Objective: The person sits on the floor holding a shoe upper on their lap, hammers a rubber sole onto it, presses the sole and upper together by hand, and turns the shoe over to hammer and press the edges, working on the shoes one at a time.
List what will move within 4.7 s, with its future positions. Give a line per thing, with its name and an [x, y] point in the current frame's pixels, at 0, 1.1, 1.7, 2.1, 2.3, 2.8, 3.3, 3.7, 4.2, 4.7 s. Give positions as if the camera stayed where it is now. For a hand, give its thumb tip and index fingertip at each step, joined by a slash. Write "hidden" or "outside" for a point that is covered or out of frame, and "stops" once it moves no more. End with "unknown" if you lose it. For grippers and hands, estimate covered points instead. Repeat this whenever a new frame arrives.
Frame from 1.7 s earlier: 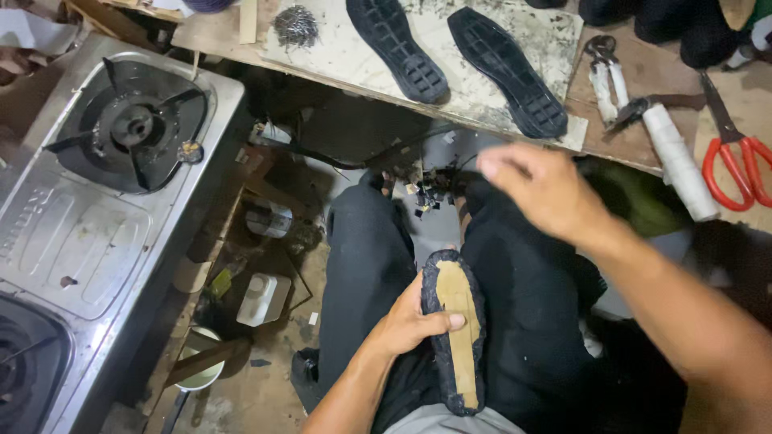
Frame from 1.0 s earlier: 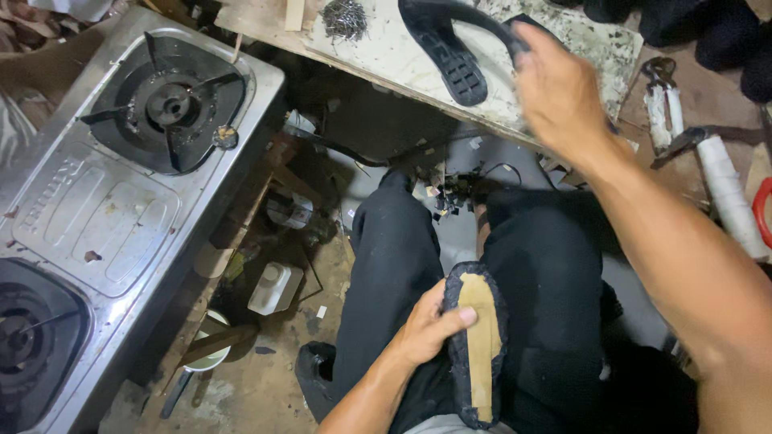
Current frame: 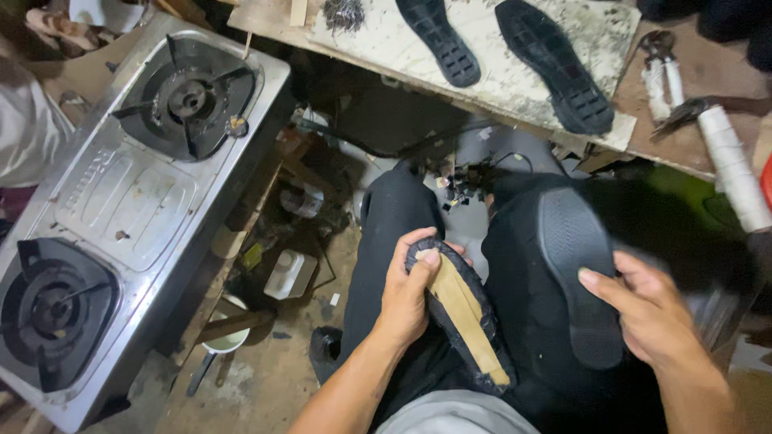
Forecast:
black shoe upper on wooden last: [463, 316] [463, 331] [457, 328] [443, 342] [437, 348] [434, 366] [441, 370] [453, 343] [480, 269] [489, 259]
black rubber sole: [581, 275] [474, 343] [462, 364] [447, 376] [433, 378] [428, 395] [434, 394] [440, 372] [480, 322] [483, 309]
left hand: [437, 258]/[440, 238] [436, 299]/[456, 261] [436, 332]/[446, 299] [417, 349]/[417, 330] [400, 352]/[397, 342] [394, 374]/[384, 353] [415, 386]/[395, 361] [425, 358]/[411, 340] [468, 322]/[462, 298] [480, 282]/[469, 268]
right hand: [584, 279]/[574, 259] [490, 348]/[482, 346] [473, 379]/[467, 371] [456, 386]/[456, 381] [451, 397]/[464, 392] [468, 417]/[472, 405] [461, 404]/[473, 404] [484, 384]/[491, 359] [502, 302]/[511, 281] [502, 303]/[516, 284]

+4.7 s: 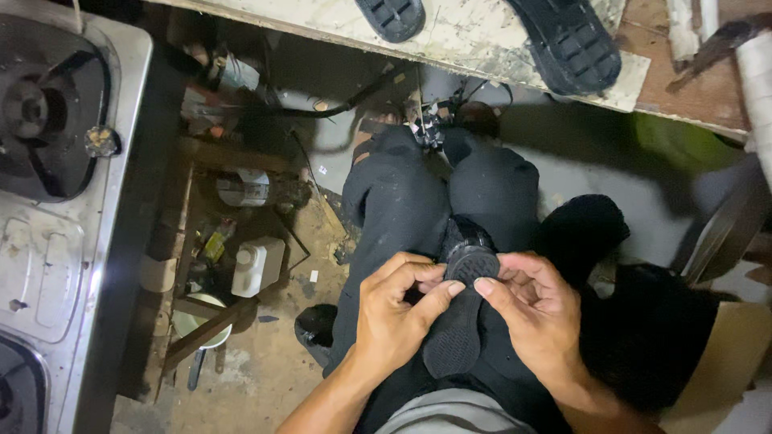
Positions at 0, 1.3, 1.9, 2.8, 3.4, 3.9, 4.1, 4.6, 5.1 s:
black shoe upper on wooden last: [464, 241] [423, 367] [397, 390] [404, 399] [448, 397] [450, 412] [447, 411] [447, 415] [446, 406]
black rubber sole: [461, 307] [429, 403] [399, 421] [404, 428] [449, 423] outside outside outside [441, 422]
left hand: [454, 282]/[440, 265] [447, 417]/[437, 357] [389, 433]/[384, 389] outside/[372, 408] outside/[448, 378] outside/[448, 390] outside/[446, 384] outside/[447, 386] outside/[452, 380]
right hand: [484, 285]/[499, 261] [449, 408]/[459, 383] [428, 422]/[436, 396] [430, 411]/[459, 399] [473, 432]/[477, 382] outside/[476, 400] outside/[479, 404] outside/[484, 415] [465, 423]/[463, 380]

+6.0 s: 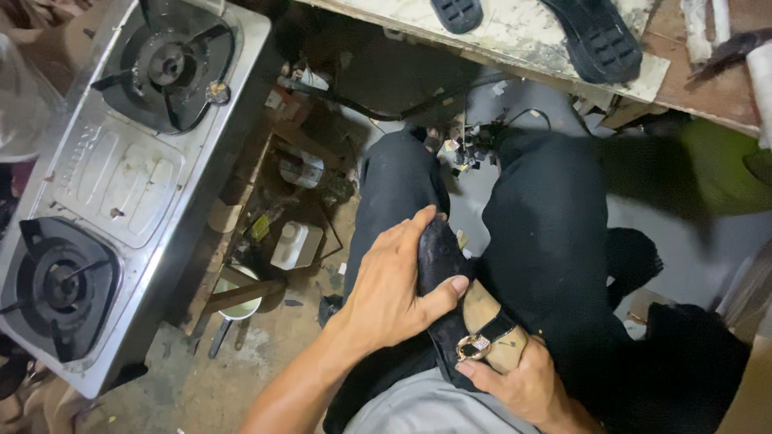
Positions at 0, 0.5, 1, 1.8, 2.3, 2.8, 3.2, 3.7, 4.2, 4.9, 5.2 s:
black shoe upper on wooden last: [464, 307] [449, 311] [468, 332] [474, 353] [471, 353] [477, 346] [473, 328] [483, 349] [497, 393] [482, 277] [475, 267]
black rubber sole: [442, 335] [454, 317] [498, 335] [507, 360] [502, 358] [505, 346] [504, 331] [501, 352] [520, 395] [510, 283] [502, 272]
hammer with white wrapped handle: [757, 78] [757, 78] [771, 59] [583, 376] [573, 346] [575, 305] [584, 301] [616, 414] [645, 406] outside outside
left hand: [454, 284]/[423, 203] [447, 253]/[453, 220] [464, 241]/[479, 224] [492, 257]/[490, 260] [493, 262]/[489, 267] [522, 313]/[492, 261] [520, 306]/[514, 244] [501, 397]/[512, 313] outside/[542, 329] [459, 274]/[510, 297] [455, 265]/[502, 293]
right hand: [465, 364]/[479, 341] [586, 231]/[600, 171] [705, 95]/[742, 47] [543, 371]/[531, 351] [537, 348]/[530, 330] [542, 303]/[531, 302] [569, 301]/[547, 274] [553, 395]/[548, 352] [591, 402]/[569, 349] [526, 414]/[551, 363] [517, 411]/[526, 373]

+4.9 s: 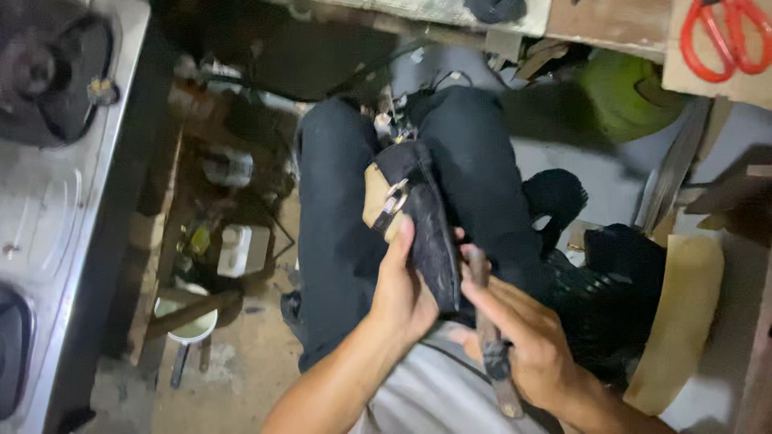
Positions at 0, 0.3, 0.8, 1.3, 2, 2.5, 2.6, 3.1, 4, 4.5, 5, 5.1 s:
black shoe upper on wooden last: [420, 223] [416, 218] [425, 228] [426, 236] [425, 252] [425, 244] [426, 240] [428, 242] [429, 243] [425, 236] [417, 245] [416, 260]
black rubber sole: [446, 223] [441, 218] [449, 226] [448, 233] [451, 251] [450, 240] [451, 236] [452, 241] [453, 242] [449, 235] [456, 251] [455, 265]
hammer with white wrapped handle: [492, 344] [514, 357] [522, 295] [511, 257] [523, 286] [526, 257] [526, 253] [518, 314] [530, 249] [536, 231] [544, 277] [547, 296]
left hand: [398, 224]/[449, 236] [396, 221]/[445, 238] [410, 245]/[452, 259] [407, 248]/[460, 272] [425, 208]/[429, 187] [434, 198]/[431, 187] [434, 197]/[431, 187] [439, 194]/[439, 182] [440, 206]/[440, 196] [440, 199]/[441, 196] [431, 276]/[428, 219] [432, 297]/[429, 236]
right hand: [479, 337]/[491, 285] [473, 338]/[474, 301] [480, 284]/[484, 264] [490, 252]/[483, 238] [499, 277]/[481, 264] [479, 256]/[472, 252] [482, 253]/[472, 248] [478, 310]/[475, 295] [497, 253]/[480, 240] [496, 233]/[483, 230] [521, 283]/[501, 253] [524, 303]/[504, 271]

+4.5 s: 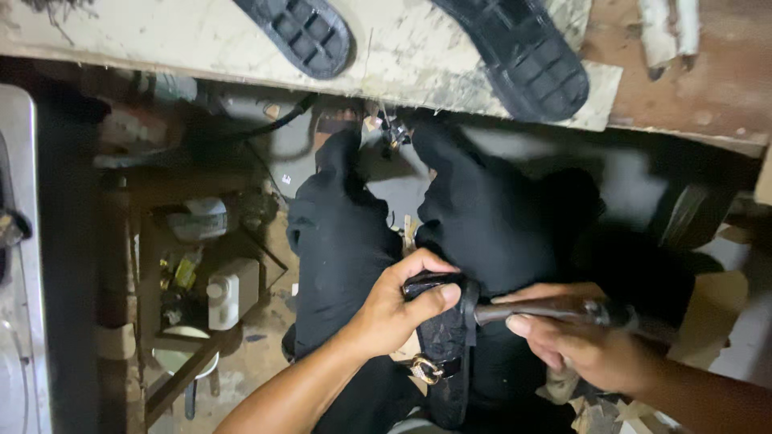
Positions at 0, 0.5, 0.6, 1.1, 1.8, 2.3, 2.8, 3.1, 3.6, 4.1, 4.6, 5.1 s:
black shoe upper on wooden last: [439, 344] [435, 401] [436, 431] outside outside [399, 384] [424, 309] [429, 317] [431, 318] [423, 311] [427, 313] [428, 317]
black rubber sole: [467, 344] [483, 410] outside outside outside [440, 372] [451, 306] [456, 316] [458, 317] [449, 310] [457, 311] [444, 335]
hammer with white wrapped handle: [567, 323] [579, 395] [580, 408] outside outside outside [559, 373] [548, 377] [538, 363] [560, 402] [557, 381] [516, 367]
left hand: [454, 296]/[454, 282] outside/[446, 367] outside/[451, 403] outside outside [354, 421]/[416, 377] [412, 330]/[437, 322] [424, 347]/[440, 331] [430, 348]/[447, 330] [414, 326]/[442, 321] [411, 339]/[428, 313] [385, 388]/[365, 315]
right hand: [520, 325]/[502, 308] [552, 401]/[527, 354] [554, 417]/[529, 368] outside/[529, 424] outside/[525, 403] outside [535, 363]/[510, 338] [503, 382]/[493, 378] [497, 357]/[485, 349] [514, 400]/[500, 375] [514, 391]/[505, 371] [499, 389]/[497, 376]

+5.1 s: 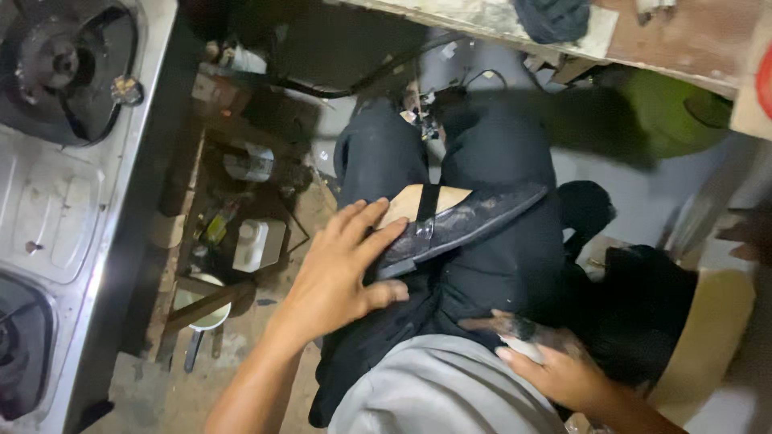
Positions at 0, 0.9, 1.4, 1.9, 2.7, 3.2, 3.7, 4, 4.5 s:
black shoe upper on wooden last: [449, 223] [465, 189] [457, 174] [463, 179] [471, 188] [468, 198] [479, 202] [475, 201] [480, 185]
black rubber sole: [461, 240] [468, 186] [459, 158] [468, 163] [475, 177] [473, 189] [489, 194] [486, 195] [489, 177]
hammer with white wrapped handle: [521, 338] [586, 249] [512, 179] outside [655, 315] [545, 231] [638, 232] [608, 215] [665, 282]
left hand: [402, 288]/[395, 213] [408, 178]/[413, 161] [407, 128]/[417, 141] [407, 132]/[419, 141] [409, 157]/[420, 155] [442, 224]/[456, 142] [449, 204]/[466, 148] [443, 200]/[465, 144] [449, 226]/[470, 133]
right hand: [502, 357]/[501, 348] [524, 304]/[536, 269] [495, 222]/[506, 193] [593, 361]/[596, 312] [553, 286]/[562, 274] [547, 275]/[568, 238] [602, 270]/[616, 241] [594, 248]/[599, 238] [602, 299]/[613, 270]

